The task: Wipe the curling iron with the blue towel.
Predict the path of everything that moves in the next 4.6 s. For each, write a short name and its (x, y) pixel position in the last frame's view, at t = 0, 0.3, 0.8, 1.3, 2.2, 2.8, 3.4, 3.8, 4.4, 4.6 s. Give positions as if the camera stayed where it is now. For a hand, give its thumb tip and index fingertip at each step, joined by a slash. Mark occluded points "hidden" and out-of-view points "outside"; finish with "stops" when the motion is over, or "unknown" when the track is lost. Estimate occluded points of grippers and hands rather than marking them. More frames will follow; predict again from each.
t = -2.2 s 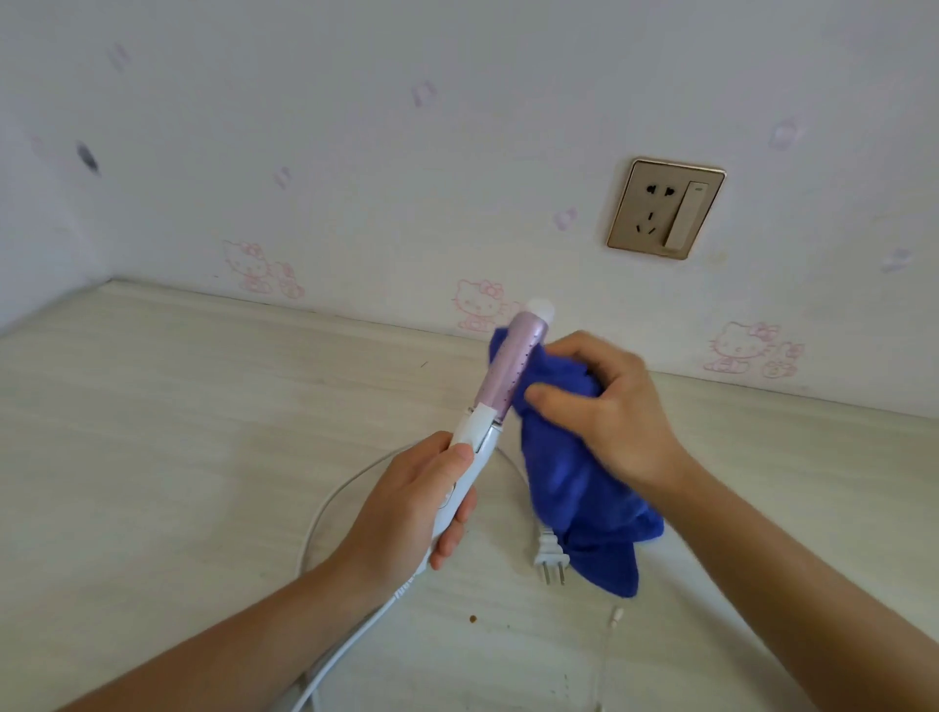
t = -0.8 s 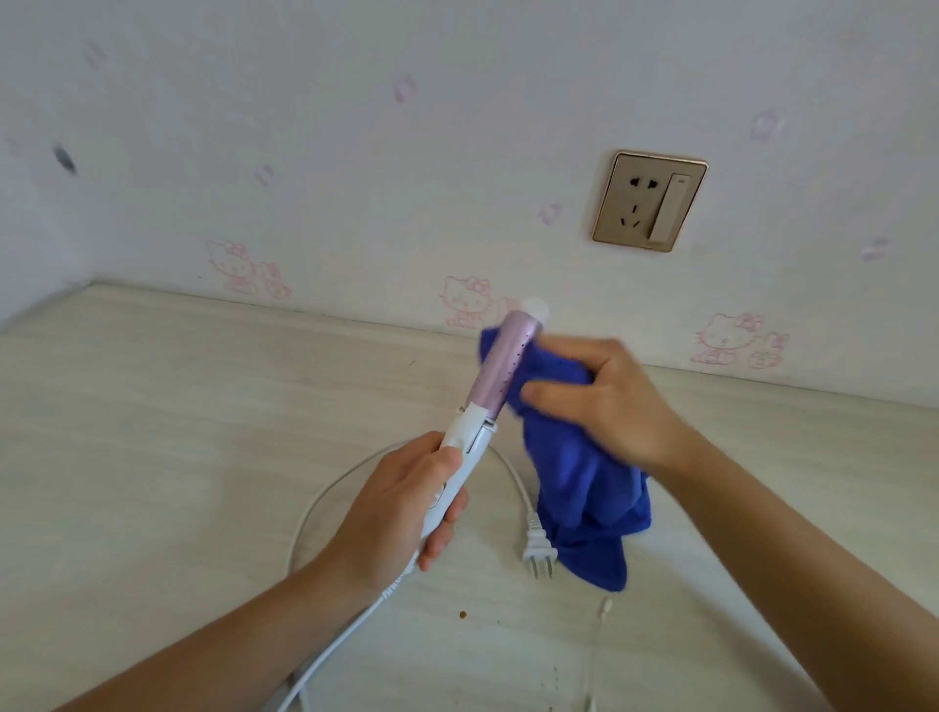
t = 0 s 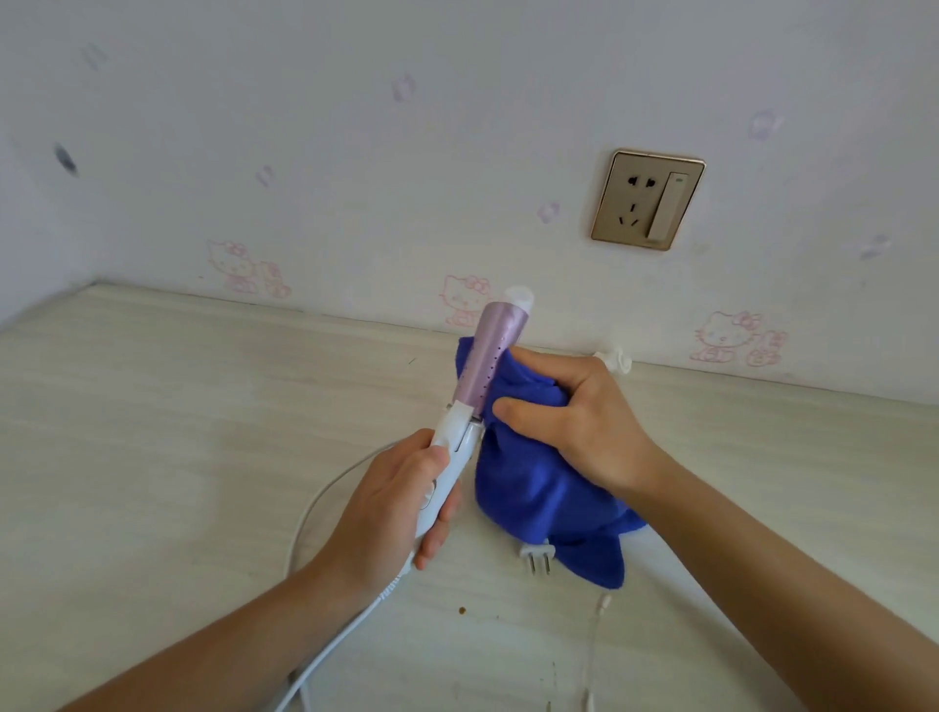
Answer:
white and pink curling iron: (459, 427) (472, 426) (465, 415) (404, 367) (471, 430) (464, 421) (458, 429) (465, 426) (458, 430) (466, 439)
blue towel: (540, 470) (574, 440) (581, 433) (576, 435) (595, 435) (569, 467) (560, 479) (568, 465) (559, 478) (577, 450)
left hand: (443, 457)/(458, 470) (455, 450)/(463, 483) (444, 423)/(478, 451) (376, 372)/(443, 395) (452, 437)/(477, 456) (456, 427)/(463, 464) (449, 433)/(463, 471) (461, 429)/(470, 461) (450, 441)/(462, 474) (456, 449)/(471, 469)
right hand: (504, 404)/(487, 386) (552, 342)/(537, 316) (577, 324)/(569, 291) (563, 336)/(549, 325) (575, 322)/(562, 281) (516, 386)/(502, 381) (504, 403)/(484, 383) (523, 368)/(503, 352) (508, 396)/(489, 387) (547, 347)/(531, 326)

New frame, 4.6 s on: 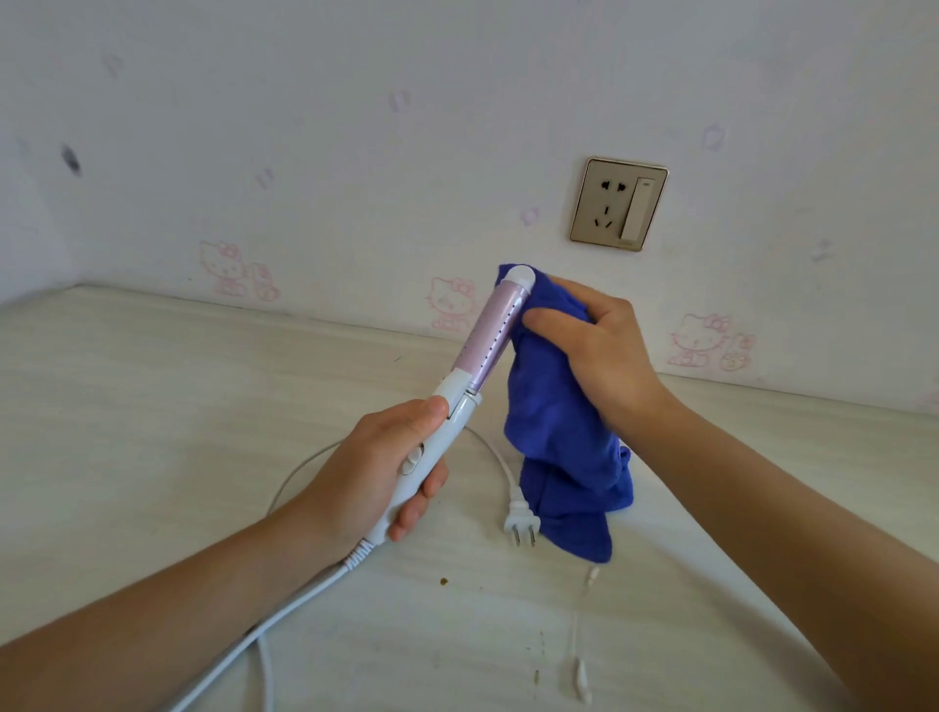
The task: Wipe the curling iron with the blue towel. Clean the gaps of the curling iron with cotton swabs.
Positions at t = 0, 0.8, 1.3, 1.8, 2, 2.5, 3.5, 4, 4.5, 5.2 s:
white and pink curling iron: (450, 401) (444, 395) (450, 399) (454, 400) (454, 413) (421, 440) stops
blue towel: (560, 421) (548, 441) (557, 423) (549, 442) (597, 416) (625, 451) (664, 440) stops
cotton swabs: (581, 633) (581, 633) (581, 633) (581, 633) (581, 633) (581, 633) (582, 557) (512, 521) stops
left hand: (440, 406)/(455, 441) (430, 402)/(442, 441) (432, 401)/(451, 437) (439, 403)/(455, 441) (444, 410)/(431, 449) (433, 482)/(415, 426) (594, 564)/(569, 571) (507, 520)/(504, 529) (509, 526)/(509, 536) (509, 527)/(484, 543)
right hand: (530, 319)/(515, 296) (498, 360)/(487, 349) (524, 330)/(511, 309) (525, 358)/(508, 347) (595, 319)/(581, 297) (628, 413)/(623, 391) (604, 564)/(604, 576) (528, 522)/(539, 544) (536, 542)/(561, 572) (532, 532)/(571, 573)

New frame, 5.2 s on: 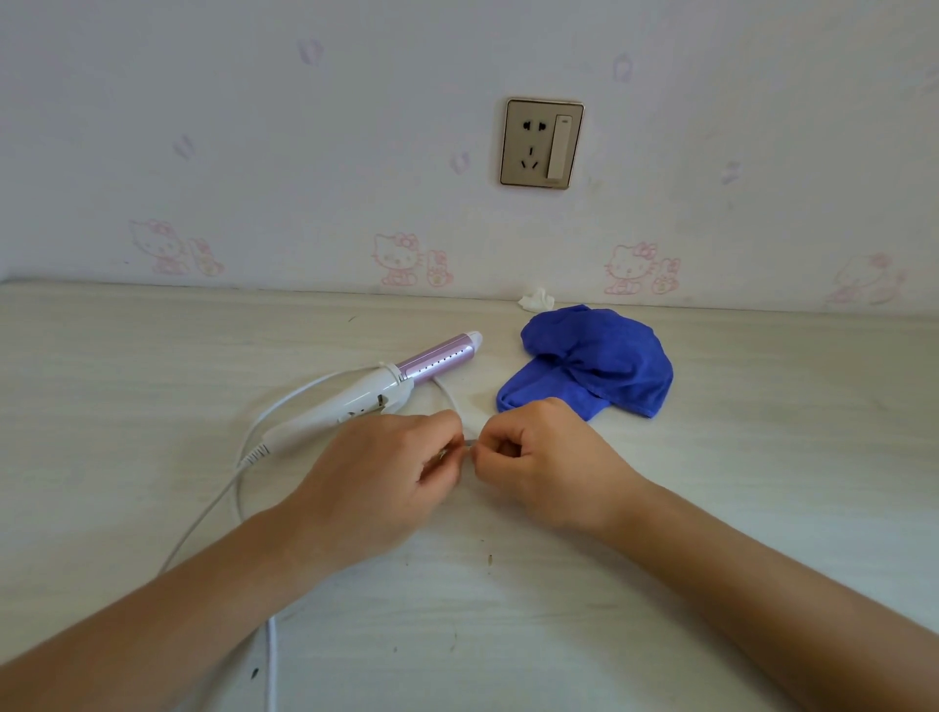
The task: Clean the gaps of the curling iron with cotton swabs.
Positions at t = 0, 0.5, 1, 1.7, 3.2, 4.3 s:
white and pink curling iron: (370, 391) (370, 391) (370, 391) (382, 373) (339, 379) (342, 379)
cotton swabs: (469, 443) (468, 440) (465, 431) (455, 396) (365, 379) (359, 390)
left hand: (458, 447)/(438, 463) (466, 439)/(442, 455) (458, 436)/(452, 448) (412, 378)/(379, 396) (325, 339)/(375, 366) (322, 334)/(378, 371)
right hand: (481, 450)/(514, 477) (476, 443)/(523, 461) (463, 438)/(460, 447) (487, 400)/(483, 409) (394, 373)/(359, 371) (391, 383)/(351, 397)

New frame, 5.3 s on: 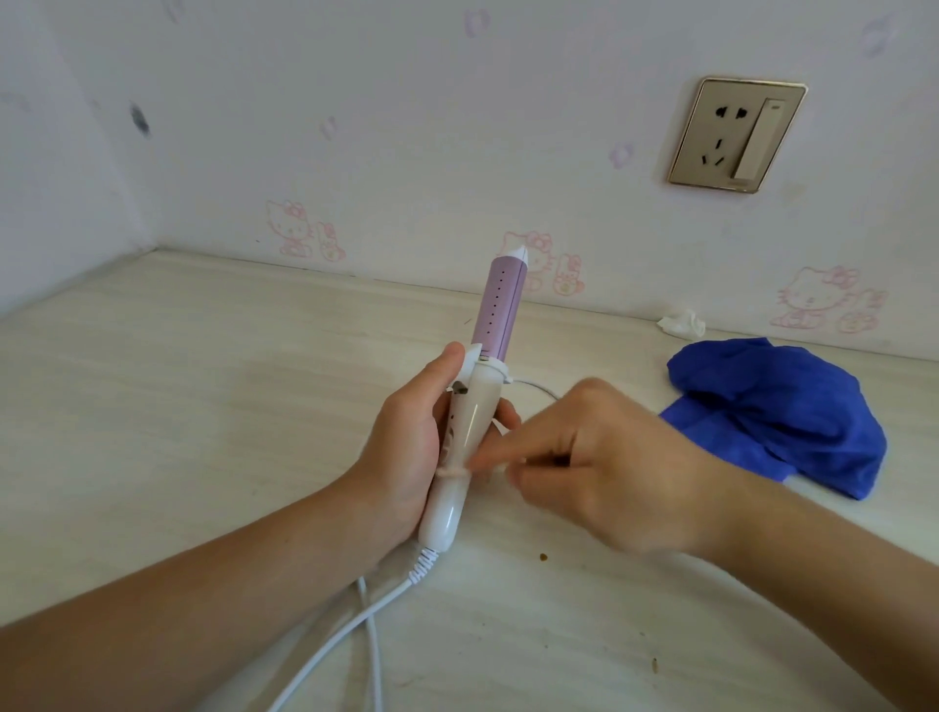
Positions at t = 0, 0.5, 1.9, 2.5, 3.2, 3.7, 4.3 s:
cotton swabs: (477, 471) (483, 454) (512, 408) (509, 409) (491, 419) (471, 468) (465, 478)
left hand: (467, 346)/(513, 402) (461, 343)/(511, 399) (482, 364)/(495, 386) (474, 366)/(484, 390) (472, 369)/(488, 397) (457, 362)/(488, 390) (466, 361)/(483, 388)
right hand: (522, 465)/(460, 476) (524, 455)/(466, 460) (549, 408)/(496, 407) (543, 409)/(491, 400) (534, 417)/(483, 409) (510, 456)/(453, 457) (505, 474)/(447, 471)

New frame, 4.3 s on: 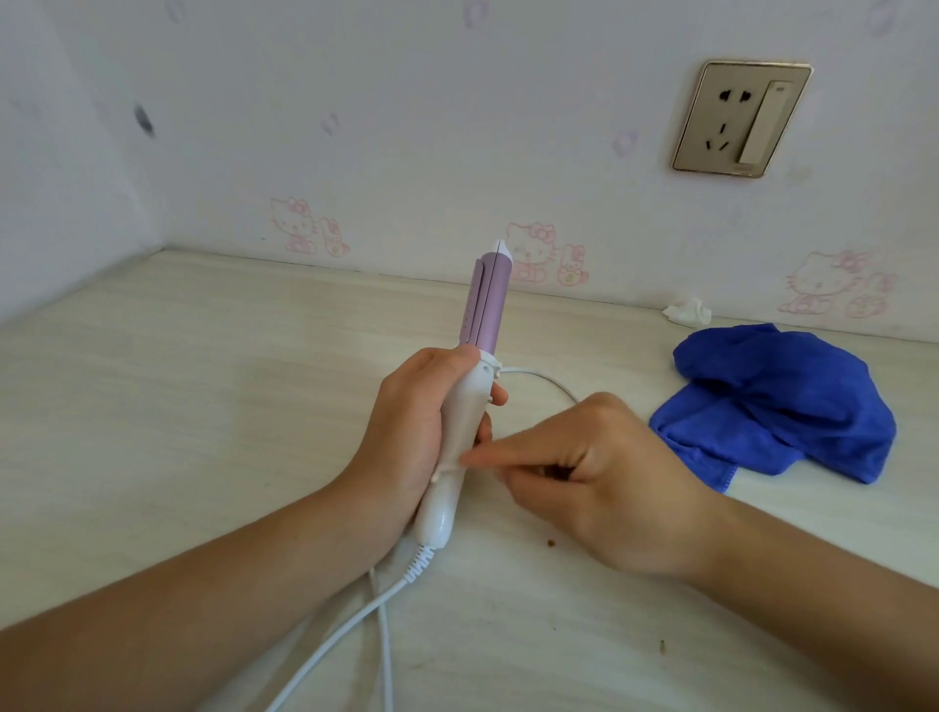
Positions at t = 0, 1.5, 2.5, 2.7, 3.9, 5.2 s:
white and pink curling iron: (469, 392) (488, 379) (488, 378) (487, 378) (477, 374) (484, 378)
cotton swabs: (472, 467) (518, 375) (500, 407) (509, 393) (476, 451) (502, 398)
left hand: (471, 352)/(488, 379) (478, 354)/(519, 385) (483, 358)/(520, 386) (483, 355)/(522, 384) (490, 355)/(500, 383) (491, 351)/(515, 381)
right hand: (512, 463)/(454, 460) (556, 379)/(514, 368) (543, 404)/(496, 394) (551, 398)/(502, 384) (515, 448)/(463, 443) (546, 398)/(501, 384)

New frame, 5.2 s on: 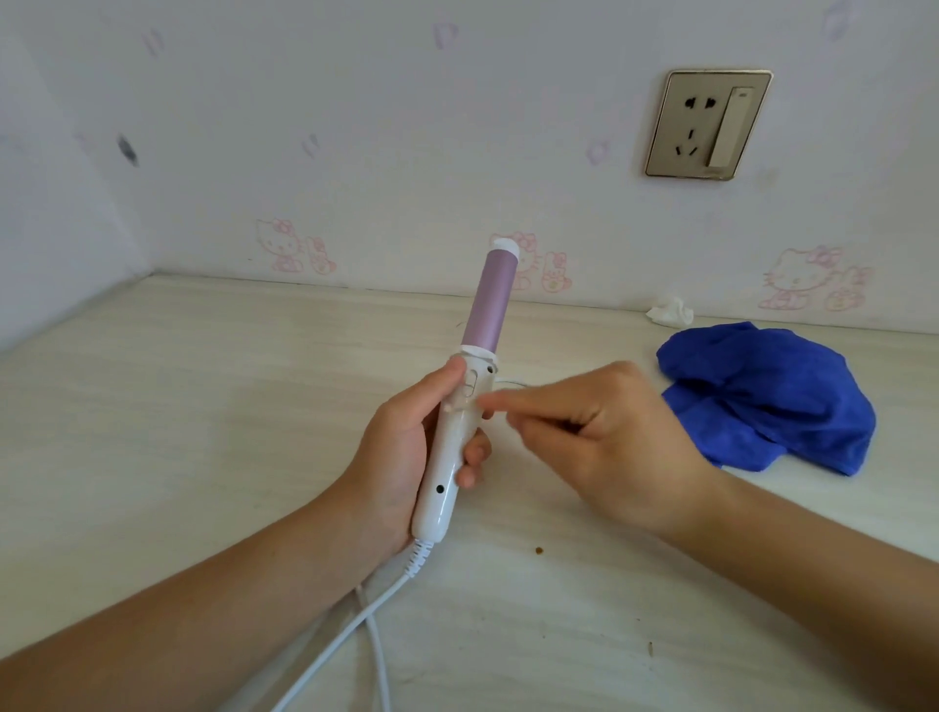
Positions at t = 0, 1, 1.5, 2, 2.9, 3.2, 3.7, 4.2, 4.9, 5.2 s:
cotton swabs: (484, 408) (508, 370) (493, 390) (467, 445) (470, 446) (484, 415) (487, 411) (481, 424) (496, 392) (503, 382)
left hand: (472, 363)/(497, 391) (465, 363)/(500, 384) (470, 361)/(491, 386) (464, 359)/(492, 378) (460, 354)/(507, 388) (466, 365)/(498, 398) (468, 385)/(494, 402) (465, 377)/(495, 406) (449, 360)/(499, 399) (459, 365)/(516, 405)
right hand: (528, 407)/(482, 395) (544, 376)/(497, 356) (531, 400)/(486, 382) (508, 445)/(453, 438) (505, 441)/(456, 442) (524, 409)/(476, 394) (524, 410)/(480, 396) (525, 418)/(474, 408) (531, 391)/(489, 377) (532, 386)/(490, 367)

